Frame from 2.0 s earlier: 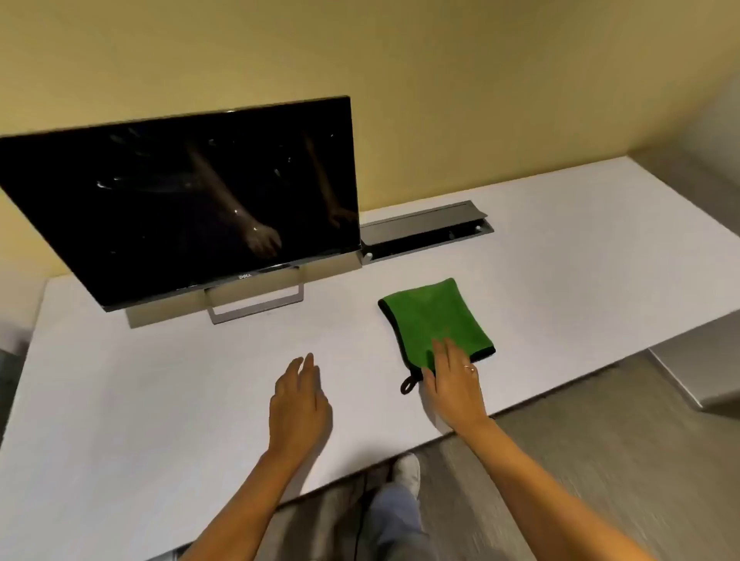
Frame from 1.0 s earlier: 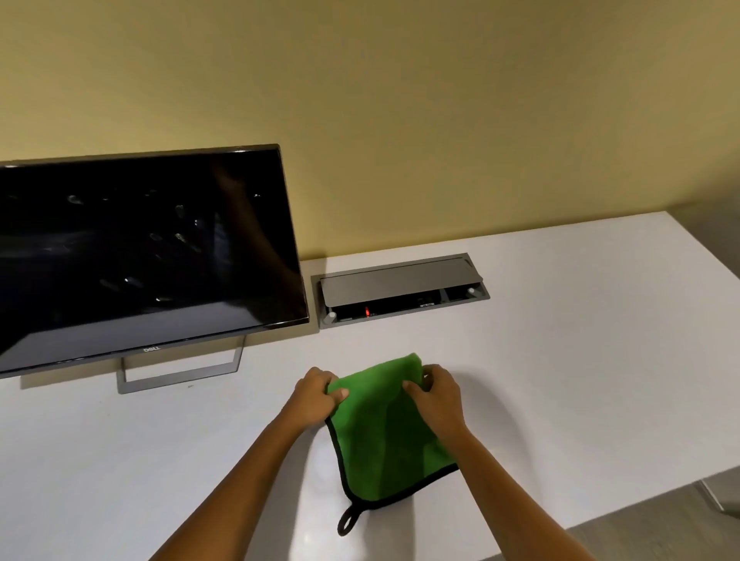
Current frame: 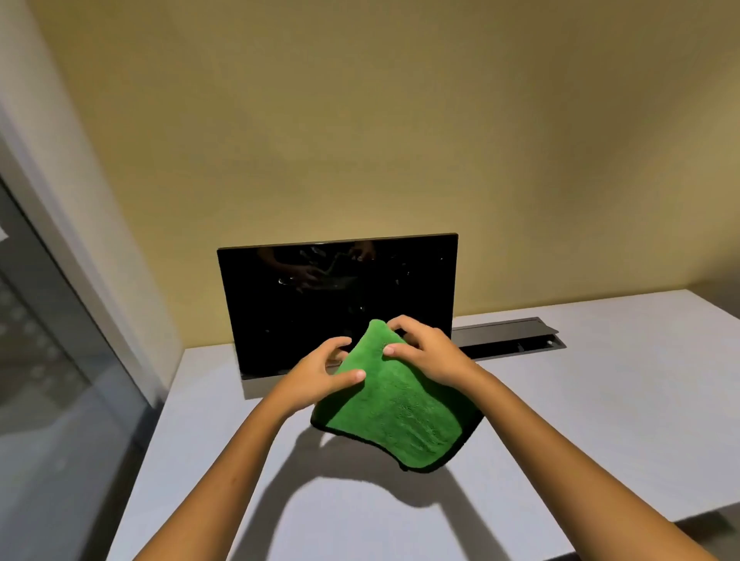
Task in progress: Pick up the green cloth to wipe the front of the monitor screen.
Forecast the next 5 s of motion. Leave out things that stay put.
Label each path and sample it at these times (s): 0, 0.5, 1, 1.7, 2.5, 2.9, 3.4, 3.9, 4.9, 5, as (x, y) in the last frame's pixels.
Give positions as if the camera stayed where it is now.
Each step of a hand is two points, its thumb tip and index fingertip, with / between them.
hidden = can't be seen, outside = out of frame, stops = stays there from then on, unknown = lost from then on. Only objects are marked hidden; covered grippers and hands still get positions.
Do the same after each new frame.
green cloth with black trim: (397, 401) (331, 369) (327, 326) (319, 281) (326, 288) (283, 268) (249, 268) (269, 292) (283, 285) (262, 282)
left hand: (365, 374)/(356, 344) (325, 327)/(329, 320) (294, 292)/(288, 292) (315, 256)/(295, 248) (212, 248)/(212, 246) (201, 235)/(222, 244) (219, 245)/(221, 247) stops
right hand: (385, 347)/(383, 337) (373, 376)/(366, 350) (346, 318)/(328, 308) (306, 291)/(322, 251) (335, 323)/(326, 270) (293, 298)/(279, 249) (247, 291)/(231, 243) (279, 301)/(265, 264) (288, 299)/(277, 257) (267, 296)/(256, 259)

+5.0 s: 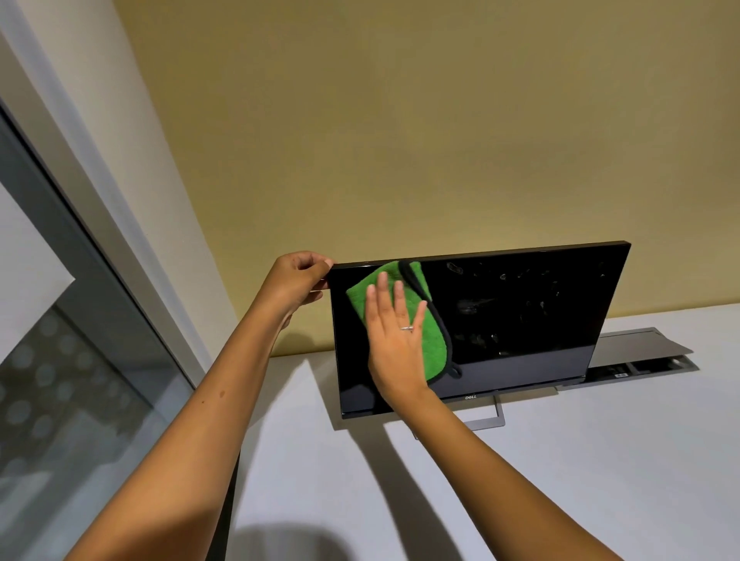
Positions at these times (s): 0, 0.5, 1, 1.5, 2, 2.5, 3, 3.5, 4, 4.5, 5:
green cloth with black trim: (400, 320) (451, 319) (428, 279) (537, 270) (541, 267) (613, 269) (480, 297) (515, 307) (513, 336) (495, 326) (565, 300)
left hand: (330, 261)/(335, 265) (330, 268)/(342, 261) (326, 287)/(337, 258) (352, 290)/(348, 256) (424, 281)/(416, 250) (420, 271)/(422, 248) (416, 273)/(414, 248) (414, 279)/(415, 249) (406, 280)/(414, 251) (412, 276)/(414, 250) (490, 273)/(474, 241)
right hand: (393, 332)/(381, 283) (447, 337)/(443, 277) (397, 284)/(390, 241) (502, 274)/(491, 233) (514, 267)/(497, 227) (593, 286)/(604, 229) (457, 306)/(454, 263) (500, 318)/(492, 272) (508, 348)/(482, 308) (493, 343)/(469, 303) (555, 310)/(548, 266)

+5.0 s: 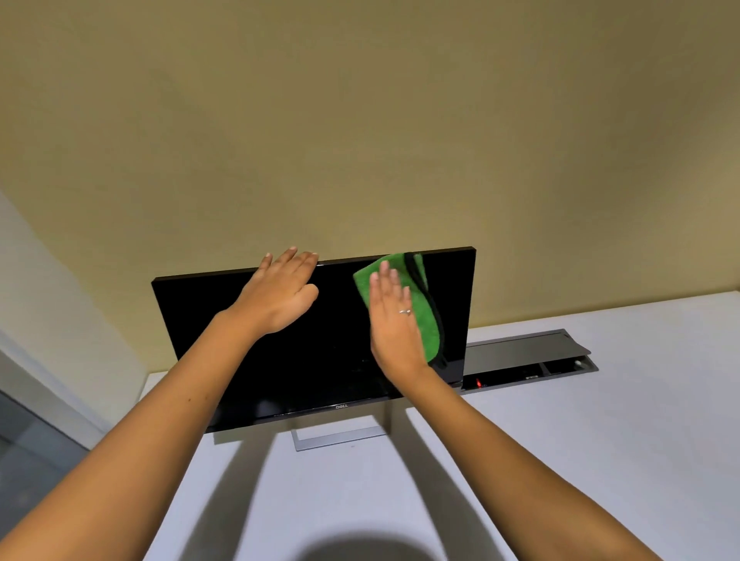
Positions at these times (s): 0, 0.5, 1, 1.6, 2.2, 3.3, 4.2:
green cloth with black trim: (401, 308) (461, 317) (461, 325) (458, 356) (392, 362) (373, 370) (270, 344)
left hand: (309, 283)/(313, 251) (339, 285)/(340, 252) (335, 286)/(340, 253) (331, 286)/(340, 252) (277, 291)/(289, 255) (176, 318)/(188, 270) (132, 345)/(174, 341)
right hand: (395, 317)/(382, 274) (446, 329)/(440, 279) (449, 343)/(440, 293) (462, 369)/(448, 322) (391, 370)/(358, 349) (352, 375)/(364, 333) (257, 356)/(241, 318)

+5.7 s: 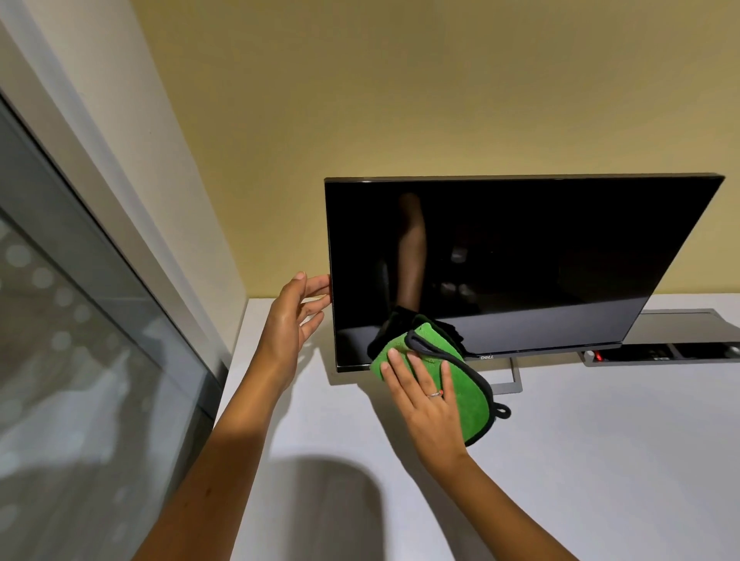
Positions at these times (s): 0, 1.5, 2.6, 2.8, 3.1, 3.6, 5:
green cloth with black trim: (437, 382) (507, 404) (541, 350) (530, 270) (482, 261) (446, 278) (495, 249)
left hand: (303, 278)/(335, 279) (422, 187)/(396, 179) (405, 192)/(400, 173) (402, 195)/(400, 173) (399, 195)/(400, 172) (396, 196)/(397, 172) (388, 186)/(400, 163)
right hand: (425, 396)/(391, 356) (494, 433)/(485, 359) (535, 342)/(568, 302) (510, 272)/(543, 229) (444, 270)/(473, 224) (416, 308)/(421, 254) (455, 274)/(478, 213)

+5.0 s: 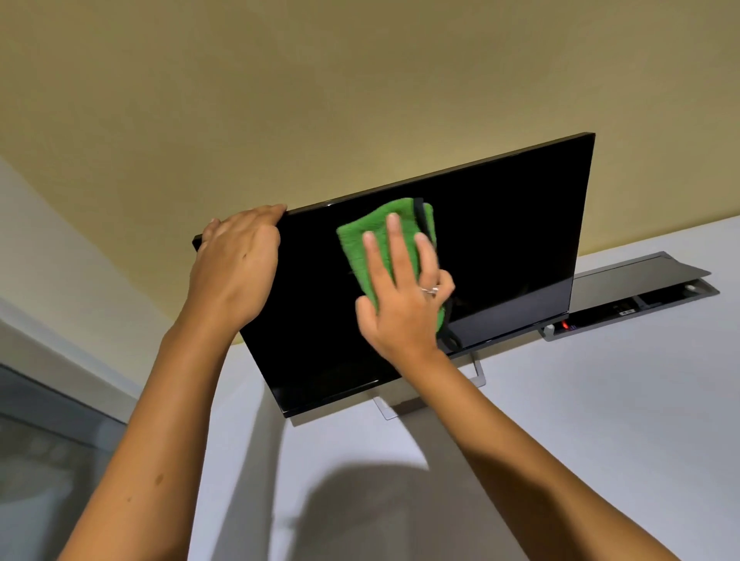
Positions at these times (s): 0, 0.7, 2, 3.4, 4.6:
green cloth with black trim: (394, 264) (441, 299) (453, 260) (581, 206) (566, 259)
left hand: (261, 231)/(276, 201) (259, 230)/(279, 204) (392, 194)/(398, 166) (492, 205)/(484, 156) (490, 208)/(482, 159)
right hand: (364, 296)/(364, 233) (417, 321)/(427, 265) (427, 293)/(432, 240) (547, 228)/(571, 169) (532, 273)/(550, 233)

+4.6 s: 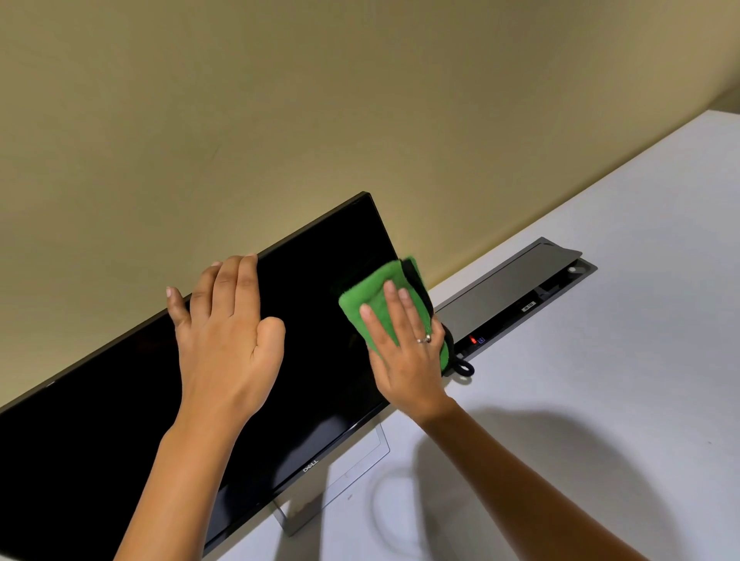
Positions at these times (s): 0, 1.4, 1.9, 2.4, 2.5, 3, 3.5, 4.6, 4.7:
green cloth with black trim: (398, 318) (366, 233) (374, 222) (301, 261) (314, 253) (347, 228) (108, 379) (89, 394) (56, 430)
left hand: (257, 320)/(247, 258) (259, 320)/(248, 256) (259, 315)/(247, 255) (201, 348)/(190, 277) (152, 378)/(148, 300) outside outside outside outside
right hand: (375, 339)/(367, 300) (346, 260)/(344, 189) (334, 232)/(310, 192) (262, 277)/(240, 239) (278, 272)/(252, 236) (302, 252)/(282, 217) (48, 409)/(36, 351) (73, 438)/(25, 359) (52, 472)/outside

